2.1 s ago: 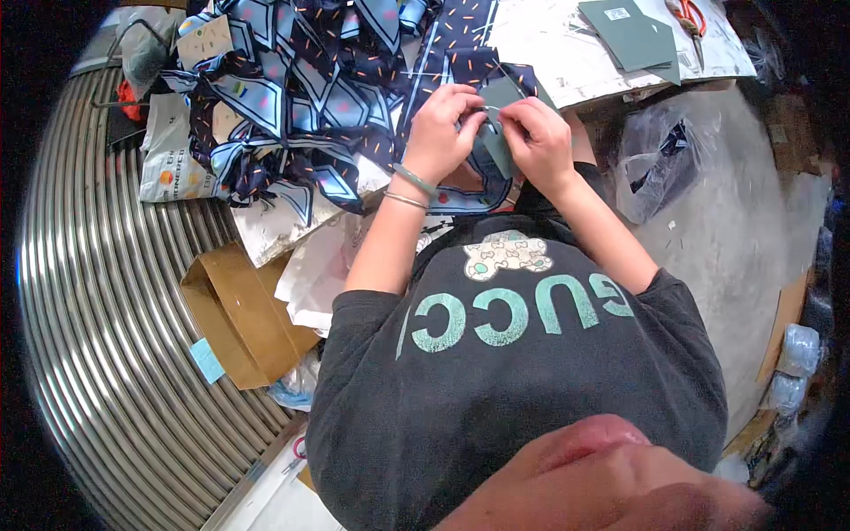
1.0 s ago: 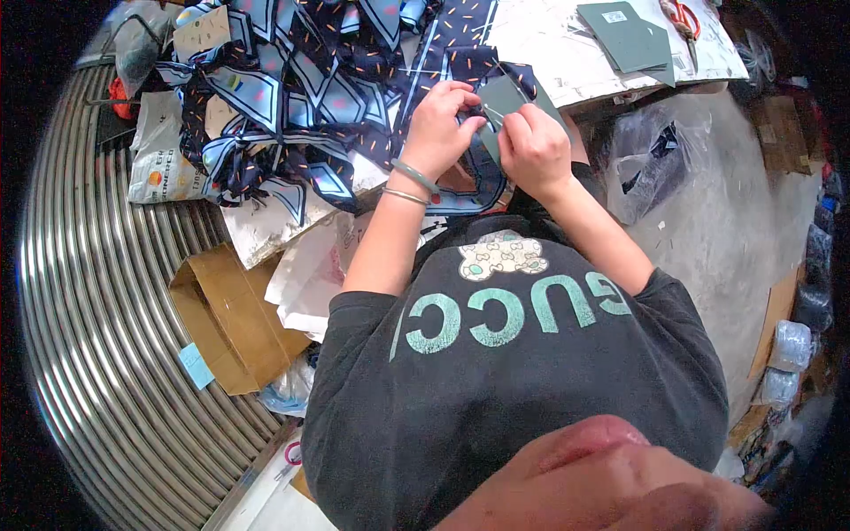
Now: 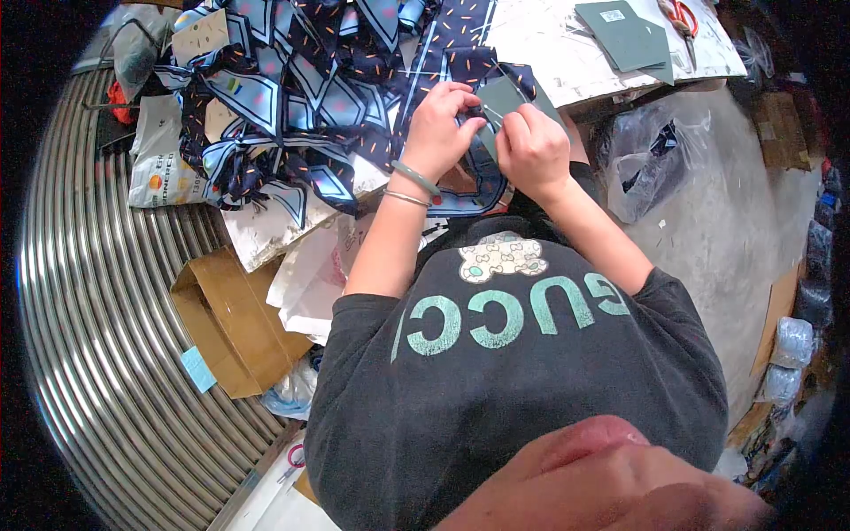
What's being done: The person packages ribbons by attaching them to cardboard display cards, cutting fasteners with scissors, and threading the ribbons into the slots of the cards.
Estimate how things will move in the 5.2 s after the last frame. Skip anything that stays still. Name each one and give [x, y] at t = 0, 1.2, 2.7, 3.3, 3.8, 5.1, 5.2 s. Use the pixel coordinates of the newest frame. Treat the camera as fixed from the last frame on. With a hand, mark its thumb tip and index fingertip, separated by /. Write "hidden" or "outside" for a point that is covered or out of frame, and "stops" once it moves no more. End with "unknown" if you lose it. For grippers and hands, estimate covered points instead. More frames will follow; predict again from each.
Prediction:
cardboard display card, green back and cream front: [506, 105] [504, 98] [502, 99] [501, 97] [501, 89] [507, 88] [507, 88]
thin clear plastic zip tie: [490, 114] [479, 115] [487, 112] [486, 111] hidden [488, 97] [489, 99]
left hand: [481, 119]/[475, 103] [479, 121]/[476, 108] [482, 117]/[476, 105] [482, 118]/[476, 105] [480, 116]/[476, 104] [488, 84]/[480, 78] [489, 85]/[481, 79]
right hand: [506, 130]/[513, 133] [492, 128]/[499, 131] [499, 124]/[505, 124] [499, 123]/[500, 121] [486, 115]/[494, 115] [492, 111]/[503, 116] [494, 112]/[505, 118]

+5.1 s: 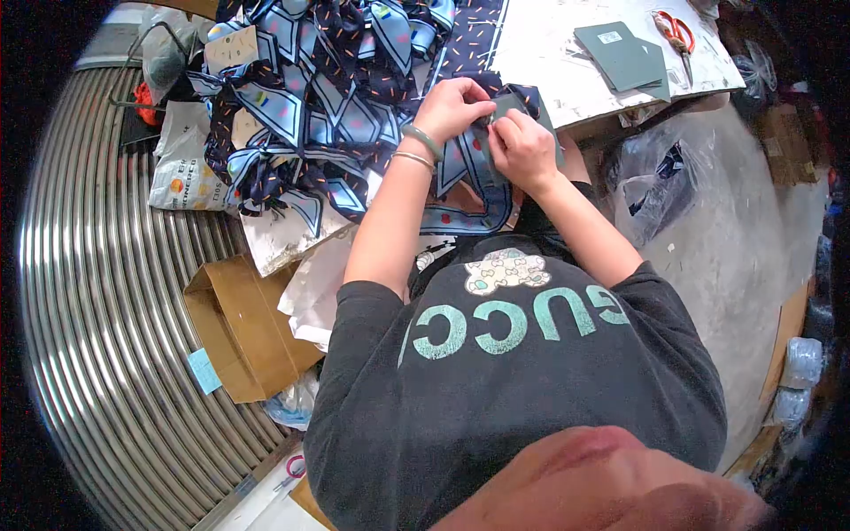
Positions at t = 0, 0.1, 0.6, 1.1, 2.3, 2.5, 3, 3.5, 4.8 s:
cardboard display card, green back and cream front: [507, 109] [508, 109] [506, 108] [500, 140] [501, 131] [503, 130] [519, 130] [453, 139] [427, 127]
navy and light blue patterned ribbon: [489, 206] [488, 206] [488, 207] [490, 207] [489, 205] [490, 210] [464, 150] [481, 215] [476, 198]
left hand: [491, 106]/[485, 101] [493, 107]/[486, 102] [485, 107]/[480, 103] [479, 80]/[473, 80] [486, 98]/[476, 98] [485, 100]/[476, 97] [538, 183]/[524, 193] [418, 132]/[429, 129] [456, 156]/[463, 137]
right hand: [494, 131]/[504, 136] [496, 132]/[506, 137] [494, 127]/[502, 127] [498, 129]/[501, 118] [496, 132]/[501, 125] [499, 136]/[505, 124] [535, 87]/[533, 72] [502, 97]/[503, 98] [480, 133]/[489, 129]

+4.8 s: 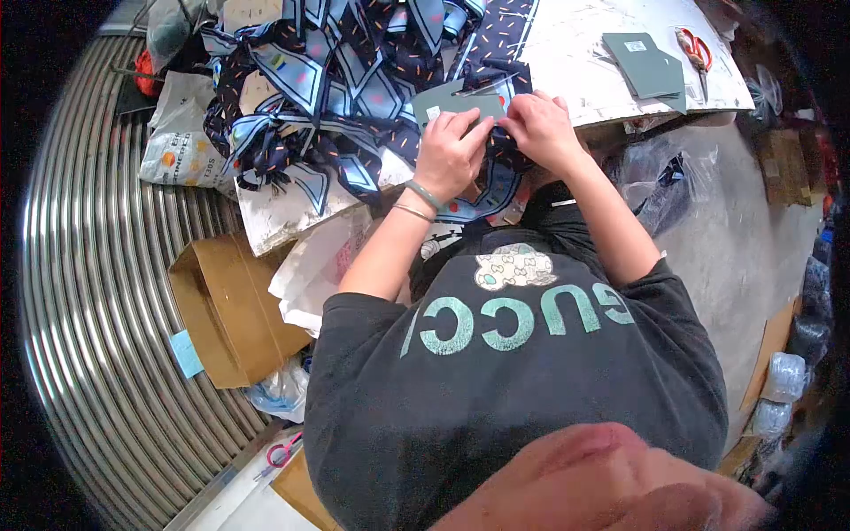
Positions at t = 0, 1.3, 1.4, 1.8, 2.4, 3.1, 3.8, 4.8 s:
cardboard display card, green back and cream front: [456, 109] [467, 101] [466, 103] [457, 111] [438, 117] [431, 122] [432, 122] [439, 125]
navy and light blue patterned ribbon: [498, 186] [517, 155] [519, 150] [512, 149] [506, 160] [498, 155] [493, 163] [489, 183]
red-handled scissors: [697, 57] [697, 57] [697, 57] [685, 43] [610, 34] [567, 98] [546, 180] [541, 179]
thin clear plastic zip tie: hidden hidden hidden hidden [474, 123] [479, 113] [485, 108] [487, 123]
left hand: [481, 141]/[492, 123] [476, 137]/[476, 115] [462, 132]/[447, 108] [450, 123]/[417, 103] [418, 121]/[421, 109] [418, 128]/[423, 113] [416, 133]/[430, 124] [425, 136]/[439, 129]
right hand: [507, 121]/[517, 118] [600, 61]/[606, 59] [665, 37]/[667, 40] [695, 48]/[697, 48] [626, 50]/[615, 39] [574, 109]/[585, 100] [543, 190]/[541, 199] [525, 196]/[538, 202]

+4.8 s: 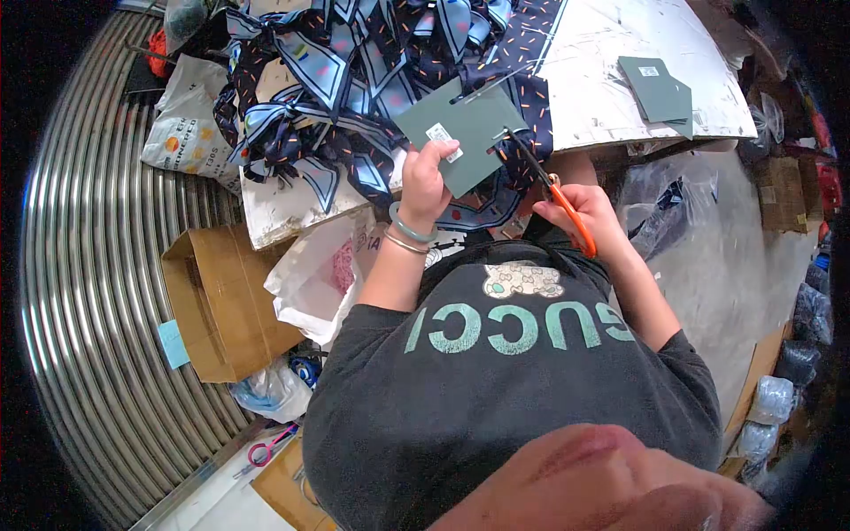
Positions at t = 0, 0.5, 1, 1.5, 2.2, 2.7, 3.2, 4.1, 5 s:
cardboard display card, green back and cream front: [461, 131] [473, 145] [474, 145] [474, 146] [476, 128] [539, 105] [512, 145] [497, 170] [487, 180]
navy and light blue patterned ribbon: [505, 192] [504, 207] [501, 209] [502, 207] [524, 174] [541, 130] [518, 170] [488, 195] [488, 202]
red-handled scissors: [556, 192] [554, 170] [547, 169] [548, 171] [707, 106] stops
left hand: [446, 141]/[460, 136] [463, 156]/[472, 132] [463, 157]/[474, 125] [459, 157]/[471, 123] [467, 132]/[448, 81] [470, 117]/[504, 102] [444, 161]/[485, 136] [432, 182]/[453, 136] [436, 213]/[450, 169]
right hand: [539, 208]/[549, 215] [534, 183]/[554, 200] [526, 189]/[541, 195] [529, 193]/[540, 196] [650, 98]/[652, 70] [577, 115]/[552, 107] [563, 174]/[532, 143] [540, 213]/[508, 175] [532, 218]/[510, 199]

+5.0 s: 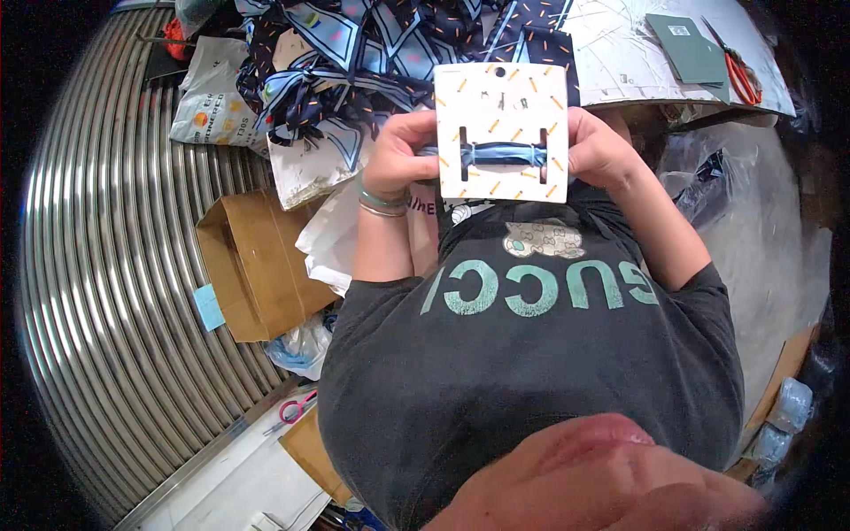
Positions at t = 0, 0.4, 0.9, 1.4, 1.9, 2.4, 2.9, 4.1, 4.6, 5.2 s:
cardboard display card, green back and cream front: [502, 131] [492, 89] [538, 77] [530, 86] [530, 64] [284, 23] [251, 65] [356, 96] [371, 102] [508, 70]
navy and light blue patterned ribbon: [503, 154] [492, 109] [507, 84] [508, 93] [504, 84] [435, 113] [488, 96] [492, 133] [504, 129] [463, 72]
left hand: [448, 164]/[464, 121] [472, 125]/[431, 61] [476, 90]/[432, 38] [473, 86]/[475, 51] [435, 94]/[473, 57] [224, 79]/[236, 51] [204, 108]/[229, 57] [404, 80]/[408, 82] [408, 83]/[415, 90] [427, 49]/[456, 29]
right hand: [550, 171]/[527, 151] [546, 127]/[517, 101] [520, 144]/[512, 78] [526, 100]/[514, 64] [540, 96]/[520, 65] [616, 200]/[612, 188] [745, 169]/[742, 150] [501, 46]/[498, 25] [478, 40]/[469, 15] outside

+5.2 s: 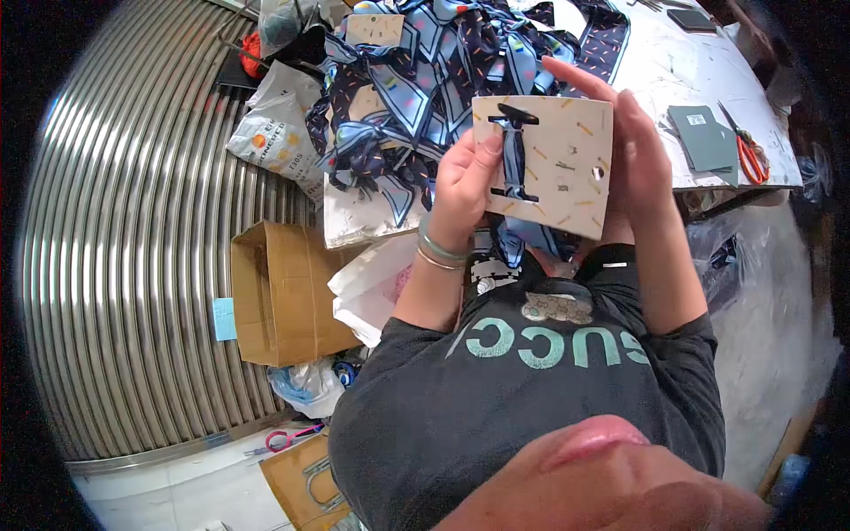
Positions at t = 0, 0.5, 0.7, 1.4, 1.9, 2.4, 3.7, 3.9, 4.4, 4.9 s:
cardboard display card, green back and cream front: [545, 162] [553, 172] [536, 138] [518, 76] [534, 90] [538, 102] [554, 133] [559, 130] [422, 82] [427, 82]
navy and light blue patterned ribbon: [513, 159] [535, 165] [535, 100] [524, 126] [514, 133] [516, 150] [529, 154] [520, 144] [472, 208] [457, 212]
left hand: [489, 136]/[511, 123] [527, 151]/[522, 149] [504, 131]/[499, 135] [484, 120]/[478, 109] [476, 128]/[471, 113] [483, 133]/[477, 118] [506, 147]/[491, 130] [520, 151]/[496, 127] [428, 112]/[441, 90] [381, 119]/[424, 85]
right hand: [611, 108]/[554, 69] [542, 126]/[534, 124] [583, 163]/[571, 152] [553, 86]/[546, 85] [550, 135]/[538, 114] [593, 195]/[565, 169] [577, 157]/[551, 128] [550, 178]/[535, 155] [555, 217]/[548, 214] [551, 143]/[540, 135]

